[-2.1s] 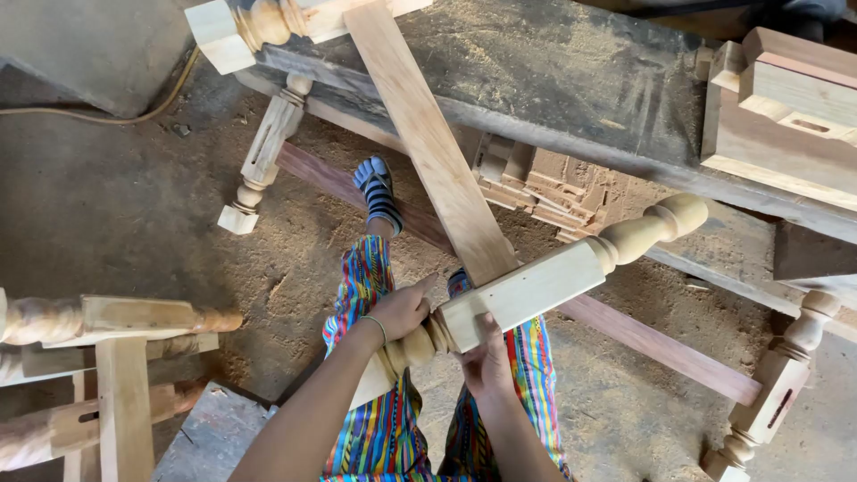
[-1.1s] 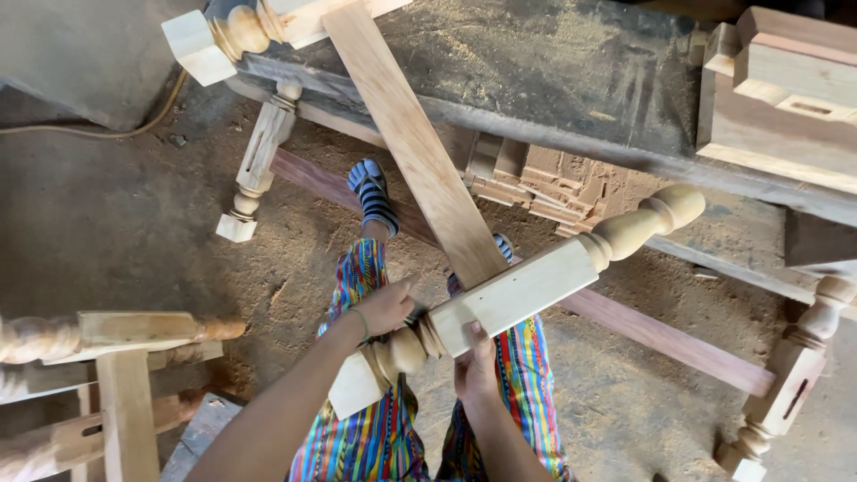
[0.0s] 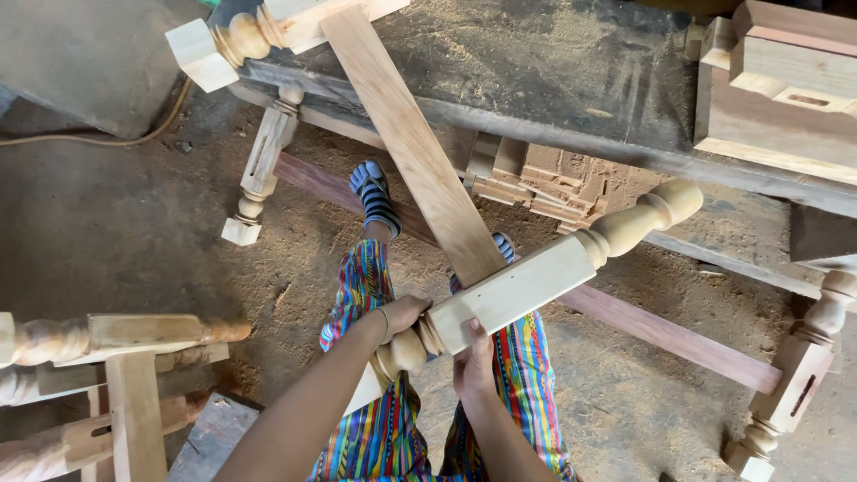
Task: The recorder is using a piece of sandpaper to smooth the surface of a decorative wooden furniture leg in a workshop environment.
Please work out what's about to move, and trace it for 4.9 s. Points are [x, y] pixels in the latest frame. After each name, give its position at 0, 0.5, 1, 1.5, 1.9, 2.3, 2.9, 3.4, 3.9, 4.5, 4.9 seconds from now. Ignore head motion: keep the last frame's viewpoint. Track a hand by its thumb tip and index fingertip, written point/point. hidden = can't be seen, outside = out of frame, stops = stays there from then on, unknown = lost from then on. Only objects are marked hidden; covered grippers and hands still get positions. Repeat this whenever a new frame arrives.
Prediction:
wooden frame of two turned legs and a crossbar: [408, 145] [407, 148] [407, 148] [407, 147] [410, 148] [406, 150] [409, 147] [408, 155] [412, 155] [419, 160] [423, 153]
dark piece of sandpaper: hidden hidden [435, 368] [422, 345] [408, 322] hidden hidden hidden hidden [388, 317] [408, 366]
left hand: [429, 298]/[431, 319] [411, 319]/[413, 278] [429, 318]/[436, 332] [406, 315]/[417, 285] [385, 318]/[392, 272] [411, 354]/[391, 312] [411, 312]/[403, 327] [410, 341]/[401, 324] [418, 299]/[404, 326] [367, 346]/[350, 334] [358, 347]/[348, 351]
right hand: [475, 327]/[476, 309] [468, 330]/[467, 313] [476, 334]/[477, 314] [473, 331]/[471, 310] [472, 332]/[477, 310] [471, 329]/[468, 310] [476, 325]/[469, 305] [467, 334]/[457, 322] [454, 354]/[436, 361] [420, 342]/[412, 337] [422, 361]/[417, 355]

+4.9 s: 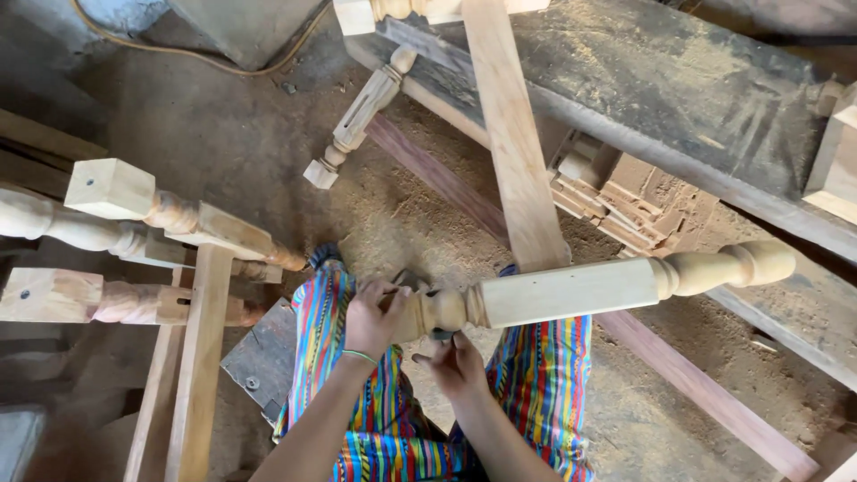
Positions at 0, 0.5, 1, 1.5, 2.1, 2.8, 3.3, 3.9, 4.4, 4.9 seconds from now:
dark piece of sandpaper: [439, 332] [441, 289] [436, 287] [440, 292] [470, 359] [446, 307] [435, 310] [441, 313] hidden hidden
left hand: [407, 293]/[398, 294] [411, 300]/[403, 296] [407, 295]/[395, 296] [413, 294]/[400, 298] [391, 295]/[381, 281] [382, 305]/[396, 290] [393, 307]/[405, 294] [390, 306]/[403, 298] [390, 305]/[403, 297] [385, 304]/[395, 289]
right hand: [454, 332]/[451, 325] [451, 322]/[439, 309] [454, 318]/[439, 313] [456, 328]/[454, 317] [500, 369]/[479, 366] [436, 345]/[430, 318] [420, 326]/[423, 332] [426, 334]/[428, 331] [421, 300]/[433, 306] [420, 294]/[434, 300]

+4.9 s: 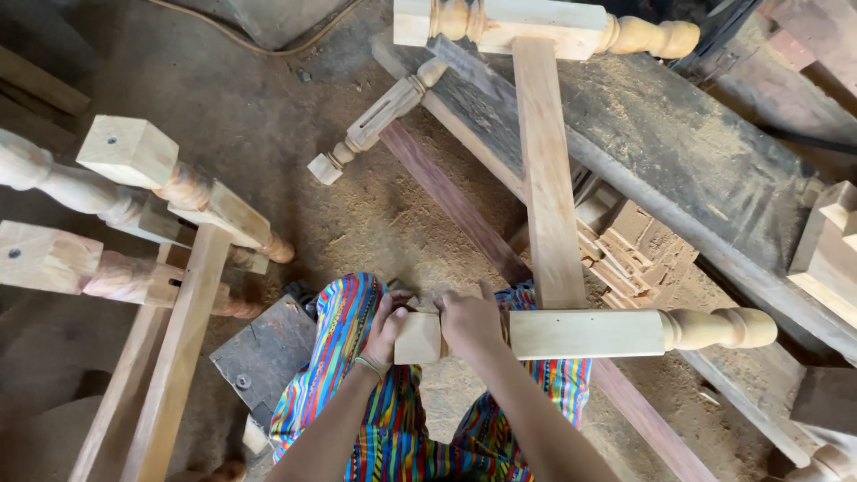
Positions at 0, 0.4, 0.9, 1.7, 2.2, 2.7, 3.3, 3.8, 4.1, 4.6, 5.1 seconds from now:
wooden frame of two turned legs and a crossbar: [548, 171] [549, 175] [551, 176] [553, 172] [559, 173] [560, 167] [569, 174] [566, 173] [556, 176] [565, 184] [555, 180]
dark piece of sandpaper: hidden hidden hidden [441, 369] [446, 367] [444, 338] [443, 312] hidden hidden hidden hidden
left hand: [404, 309]/[411, 294] [405, 312]/[409, 295] [407, 306]/[411, 293] [399, 309]/[410, 294] [458, 355]/[464, 312] [463, 352]/[479, 297] [479, 357]/[477, 279] [476, 308]/[476, 293] [472, 313]/[466, 297] [461, 309]/[473, 295] [462, 309]/[455, 281]
right hand: [441, 304]/[451, 312] [438, 298]/[452, 310] [446, 308]/[452, 313] [443, 389]/[450, 369] [462, 363]/[459, 355] [458, 353]/[453, 348] [451, 359]/[440, 336] [490, 372]/[475, 348] [505, 382]/[490, 358] [505, 400]/[492, 379] [456, 343]/[450, 333]

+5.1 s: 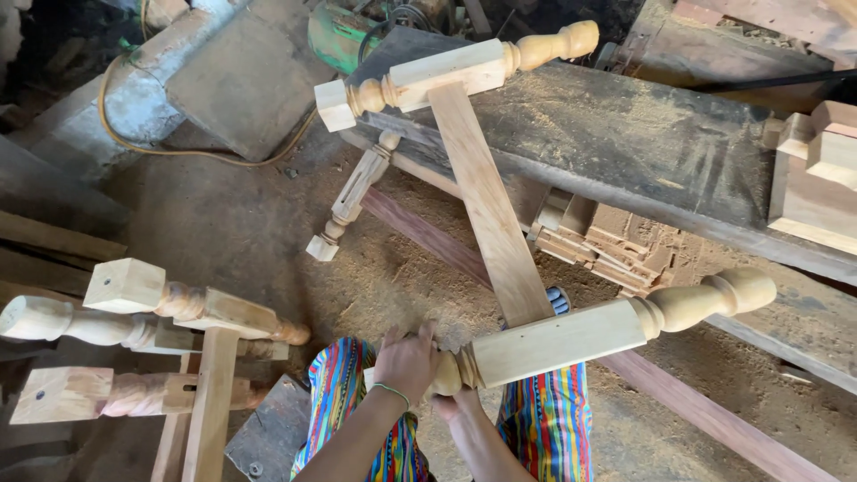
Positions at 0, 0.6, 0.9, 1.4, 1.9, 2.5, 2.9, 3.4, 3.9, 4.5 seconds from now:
dark piece of sandpaper: hidden hidden hidden hidden [453, 390] [457, 394] [475, 423] [447, 390] [444, 394] [446, 402]
left hand: [434, 347]/[425, 321] [423, 345]/[429, 324] [426, 341]/[427, 328] [430, 331]/[429, 314] [454, 323]/[440, 305] [455, 333]/[452, 329] [436, 394]/[449, 363] [419, 347]/[407, 327] [385, 359]/[394, 345] [384, 369]/[399, 349]
right hand: [454, 380]/[450, 371] [449, 368]/[448, 359] [447, 369]/[448, 362] [453, 368]/[446, 358] [468, 384]/[452, 380] [477, 395]/[463, 391] [499, 441]/[487, 435] [463, 398]/[450, 385] [446, 395]/[445, 376] [445, 412]/[443, 391]

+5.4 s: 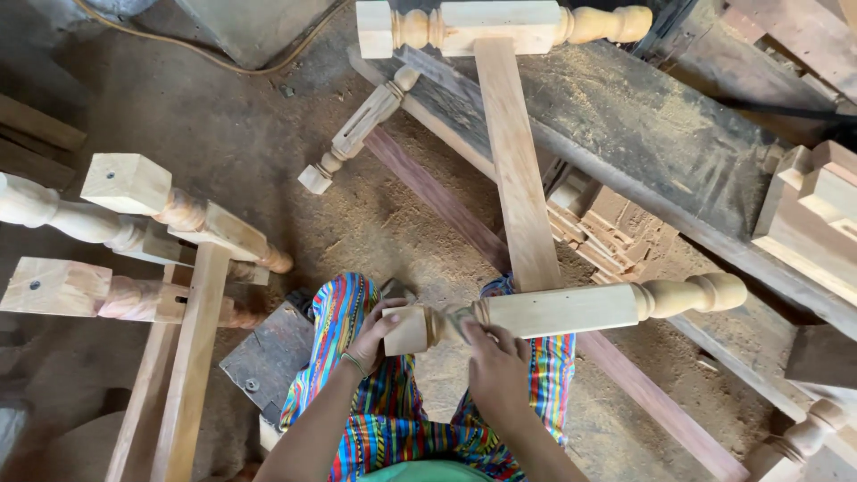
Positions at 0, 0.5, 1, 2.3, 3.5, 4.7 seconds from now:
dark piece of sandpaper: [461, 321] hidden hidden hidden [425, 301] hidden
right hand: [478, 359]/[464, 319] [425, 290]/[430, 287] [425, 297]/[420, 293] [431, 314]/[426, 279] [436, 300]/[426, 270] [414, 309]/[417, 276]

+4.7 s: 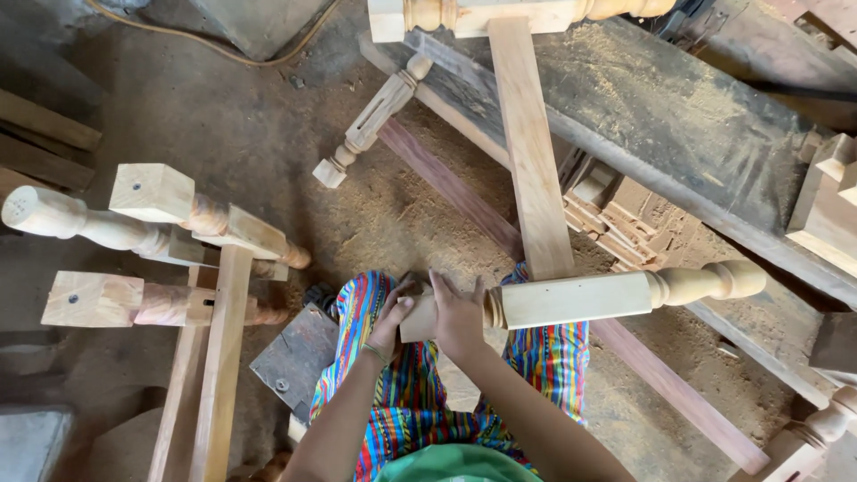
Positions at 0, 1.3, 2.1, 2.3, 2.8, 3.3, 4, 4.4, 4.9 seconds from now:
dark piece of sandpaper: hidden [457, 343] [455, 336] [458, 339] [461, 340] [531, 319] [500, 323] [467, 300] [461, 288]
left hand: [408, 302]/[413, 283] [410, 303]/[417, 284] [409, 302]/[419, 283] [410, 300]/[417, 280] [409, 298]/[413, 277] [457, 324]/[457, 285] [462, 334]/[460, 294] [443, 335]/[437, 287] [436, 336]/[434, 288]
right hand: [430, 303]/[433, 270] [463, 335]/[453, 325] [465, 330]/[466, 330] [475, 336]/[455, 331] [483, 339]/[476, 337] [559, 331]/[543, 316] [506, 348]/[512, 324] [463, 312]/[475, 278] [462, 299]/[468, 269]

